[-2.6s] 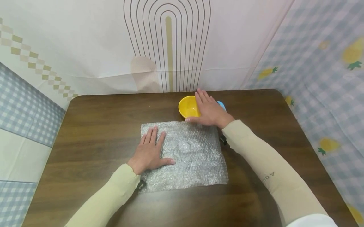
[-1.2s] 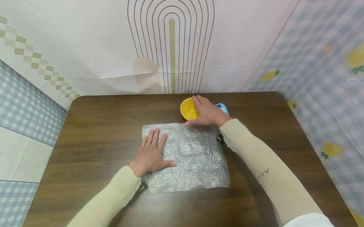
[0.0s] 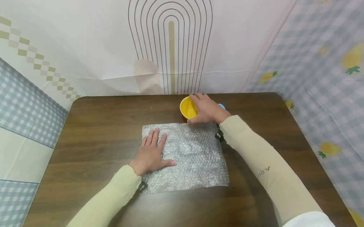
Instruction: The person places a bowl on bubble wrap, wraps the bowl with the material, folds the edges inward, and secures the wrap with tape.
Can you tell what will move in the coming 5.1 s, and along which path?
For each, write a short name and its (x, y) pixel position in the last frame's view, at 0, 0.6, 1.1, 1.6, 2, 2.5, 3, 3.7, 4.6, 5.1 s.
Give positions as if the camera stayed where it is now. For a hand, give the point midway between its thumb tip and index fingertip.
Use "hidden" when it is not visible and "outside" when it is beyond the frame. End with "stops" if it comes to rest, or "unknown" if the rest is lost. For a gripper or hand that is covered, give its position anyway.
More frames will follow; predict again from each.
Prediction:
yellow bowl: (192, 108) (193, 105) (194, 103) (192, 107) (192, 111) (192, 117) (190, 123) (188, 128) (186, 130) (186, 133)
right hand: (190, 108) (191, 105) (191, 104) (190, 108) (190, 112) (190, 118) (187, 124) (185, 129) (184, 132) (184, 134)

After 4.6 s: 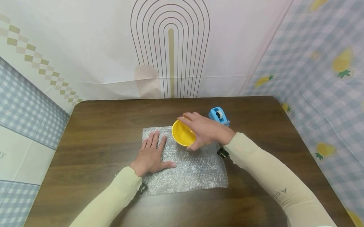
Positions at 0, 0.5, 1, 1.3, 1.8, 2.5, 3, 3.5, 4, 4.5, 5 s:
yellow bowl: (186, 132) (186, 135) (186, 137) (186, 138) stops
right hand: (184, 134) (184, 136) (184, 139) (184, 140) (183, 141) (181, 143) (181, 143) (181, 142) (190, 135) (203, 128) (216, 121)

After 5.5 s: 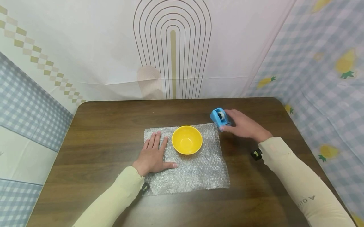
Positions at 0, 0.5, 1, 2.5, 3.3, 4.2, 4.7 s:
bubble wrap sheet: (185, 160) (185, 160) (185, 160) (186, 159) (183, 158) (178, 157) (178, 157)
right hand: (223, 119) (223, 119) (220, 122) (215, 170) (209, 151) (191, 134) (190, 134)

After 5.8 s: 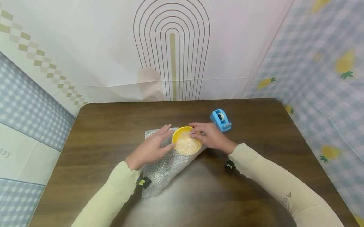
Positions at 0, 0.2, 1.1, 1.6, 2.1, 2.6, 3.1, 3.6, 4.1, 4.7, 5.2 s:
left hand: (177, 138) (184, 137) (182, 131) (180, 132) (179, 132) (178, 132) (177, 133) (180, 135) (179, 141) (176, 143) (176, 143)
right hand: (191, 136) (190, 136) (199, 133) (203, 133) (209, 131) (214, 132) (211, 127) (210, 128) (210, 129) (209, 126) (202, 129)

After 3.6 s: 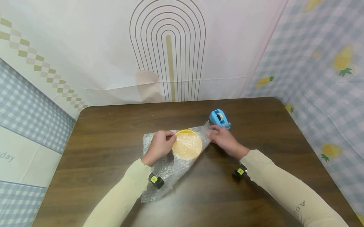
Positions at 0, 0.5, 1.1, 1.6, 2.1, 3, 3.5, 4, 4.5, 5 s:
bubble wrap sheet: (177, 161) (178, 163) (178, 163) (178, 164) (176, 165) (174, 166) (172, 165) (169, 165) (168, 163) (176, 164)
left hand: (178, 136) (178, 142) (174, 144) (175, 144) (176, 145) (178, 145) (175, 136) (149, 134) (160, 132) (177, 132)
right hand: (209, 129) (209, 129) (208, 126) (200, 130) (192, 142) (189, 160) stops

